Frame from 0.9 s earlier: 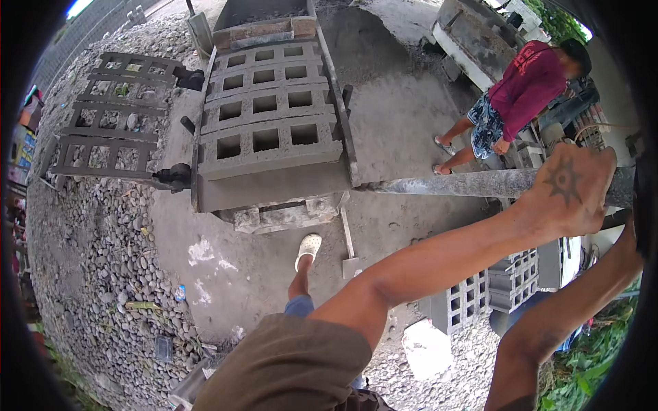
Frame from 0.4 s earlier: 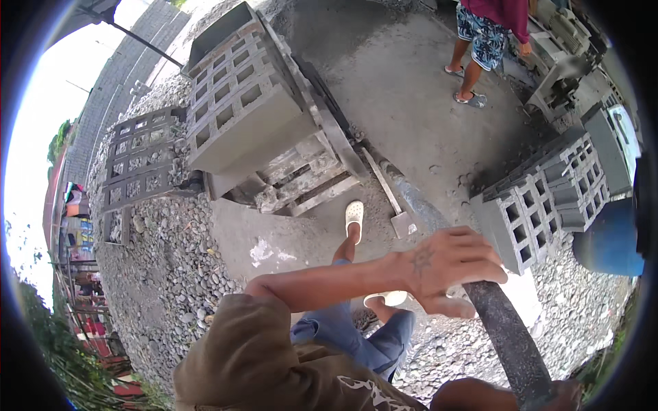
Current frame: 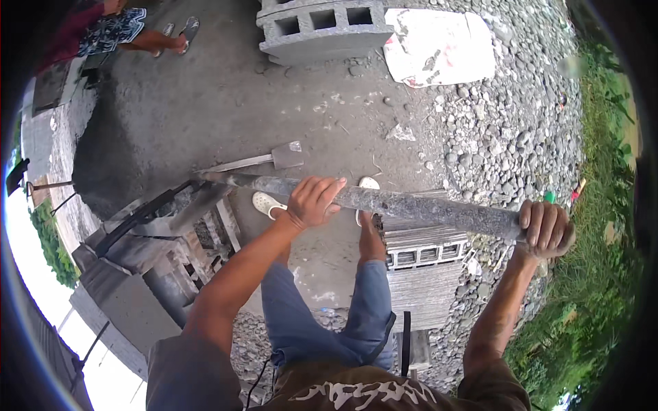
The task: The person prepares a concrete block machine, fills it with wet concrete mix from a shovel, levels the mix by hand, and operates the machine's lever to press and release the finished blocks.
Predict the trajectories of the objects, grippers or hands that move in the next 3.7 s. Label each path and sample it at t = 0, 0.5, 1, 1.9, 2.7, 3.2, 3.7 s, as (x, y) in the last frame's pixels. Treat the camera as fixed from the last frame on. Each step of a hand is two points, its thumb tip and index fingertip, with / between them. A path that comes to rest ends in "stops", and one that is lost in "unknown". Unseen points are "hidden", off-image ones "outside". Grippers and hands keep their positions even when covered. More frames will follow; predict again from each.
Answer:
long metal machine lever: (391, 204) (343, 144) (284, 162) stops
left hand: (342, 204)/(342, 179) (387, 153)/(381, 136) (261, 315)/(251, 269) unknown
right hand: (571, 232)/(560, 223) (397, 328)/(400, 326) (408, 291)/(409, 287) (386, 259)/(394, 239) (326, 174)/(338, 168) (169, 198)/(177, 185) (76, 258)/(85, 247)

